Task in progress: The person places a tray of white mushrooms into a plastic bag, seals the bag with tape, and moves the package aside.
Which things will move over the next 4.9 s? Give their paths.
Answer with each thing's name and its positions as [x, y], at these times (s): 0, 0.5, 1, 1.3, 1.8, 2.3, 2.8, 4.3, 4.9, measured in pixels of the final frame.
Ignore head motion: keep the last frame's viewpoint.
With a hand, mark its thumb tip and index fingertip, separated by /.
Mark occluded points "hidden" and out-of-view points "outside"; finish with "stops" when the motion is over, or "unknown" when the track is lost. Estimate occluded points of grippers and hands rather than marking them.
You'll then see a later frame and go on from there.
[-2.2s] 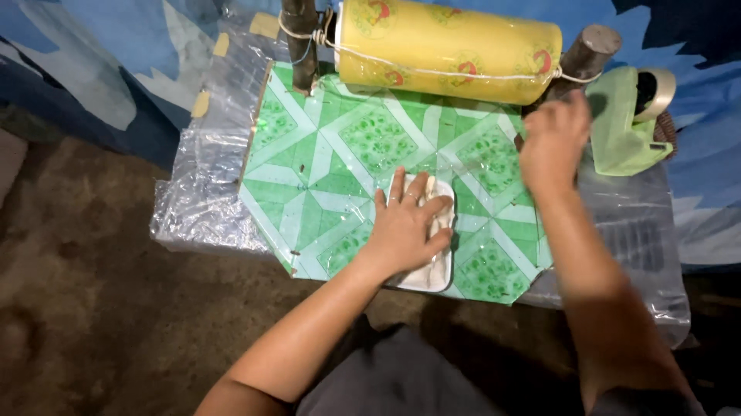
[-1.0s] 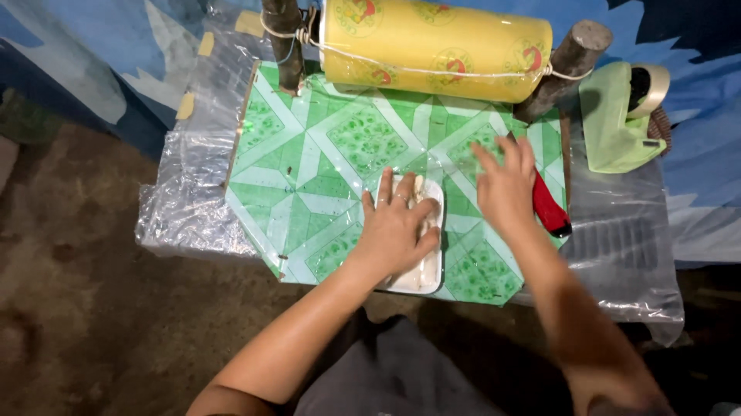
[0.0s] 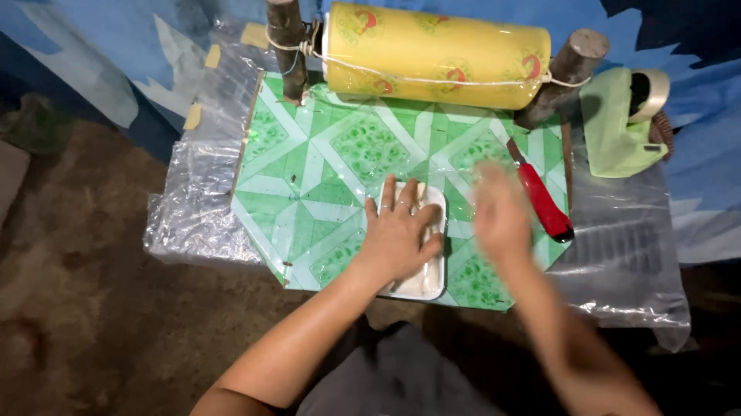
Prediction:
plastic-wrapped white tray of mushrooms: [416, 240] [414, 259] [446, 342] [471, 335] [469, 344] [481, 315] [404, 232] stops
left hand: [438, 239]/[437, 213] [417, 243]/[418, 204] [445, 342]/[467, 292] [397, 276]/[422, 278] [437, 299]/[436, 316] [476, 293]/[481, 289] [426, 209]/[424, 200] [458, 221]/[453, 210] [455, 225]/[448, 233]
right hand: [473, 193]/[477, 167] [426, 267]/[447, 225] [472, 331]/[444, 291] [498, 350]/[456, 304] [488, 364]/[473, 304] [495, 301]/[474, 272] [479, 285]/[473, 264] [468, 246]/[502, 196] [535, 252]/[520, 242]

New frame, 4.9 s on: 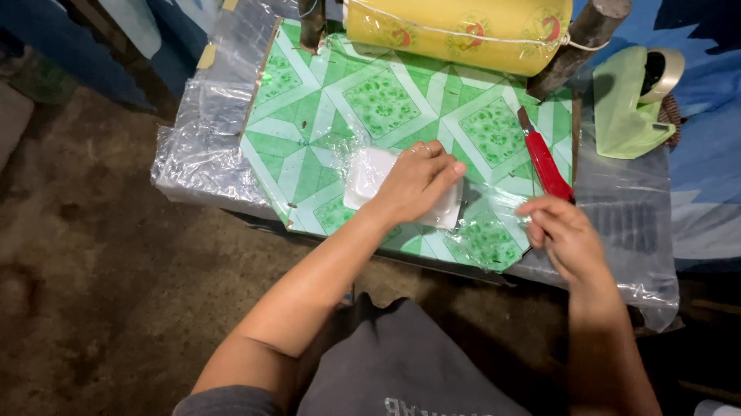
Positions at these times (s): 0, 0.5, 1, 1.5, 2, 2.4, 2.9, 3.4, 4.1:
left hand: [462, 170]/[453, 184] [466, 168]/[448, 205] [462, 159]/[447, 195] [449, 163]/[441, 168] [438, 169]/[451, 168] [392, 99]/[397, 75] [315, 103]/[306, 118] [259, 303]/[248, 300] [302, 134]/[293, 137]
right hand: [536, 214]/[522, 204] [482, 281]/[522, 235] [532, 211]/[515, 218] [537, 184]/[523, 210] [517, 204]/[528, 199] [515, 220]/[535, 202] [348, 219]/[379, 131] [362, 242]/[374, 138] [362, 180]/[373, 129]

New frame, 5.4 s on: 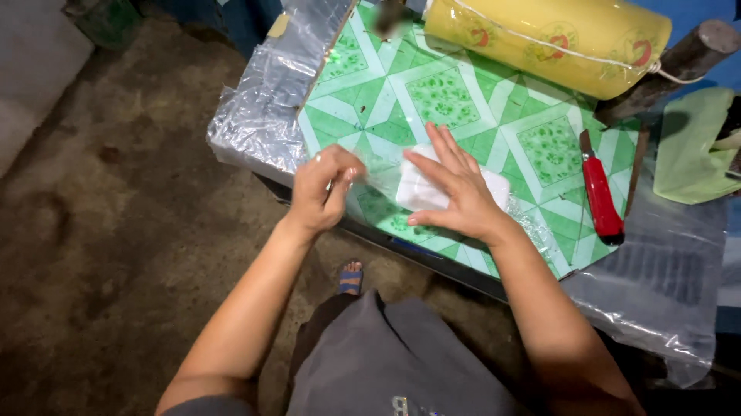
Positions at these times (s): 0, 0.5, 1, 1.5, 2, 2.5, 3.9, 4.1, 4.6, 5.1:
plastic-wrapped white tray of mushrooms: [453, 188] [453, 188] [453, 188] [458, 186] [544, 272] [550, 381] outside outside outside outside
left hand: [354, 171]/[362, 174] [333, 130]/[343, 142] [322, 138]/[319, 143] [455, 221]/[474, 181] [549, 232]/[535, 246] [558, 361]/[562, 356] outside/[720, 407] outside outside outside
right hand: [405, 228]/[406, 156] [444, 176]/[453, 186] [482, 144]/[489, 131] [730, 216]/[712, 203] [618, 287]/[612, 252] [601, 391]/[615, 368] outside outside outside outside

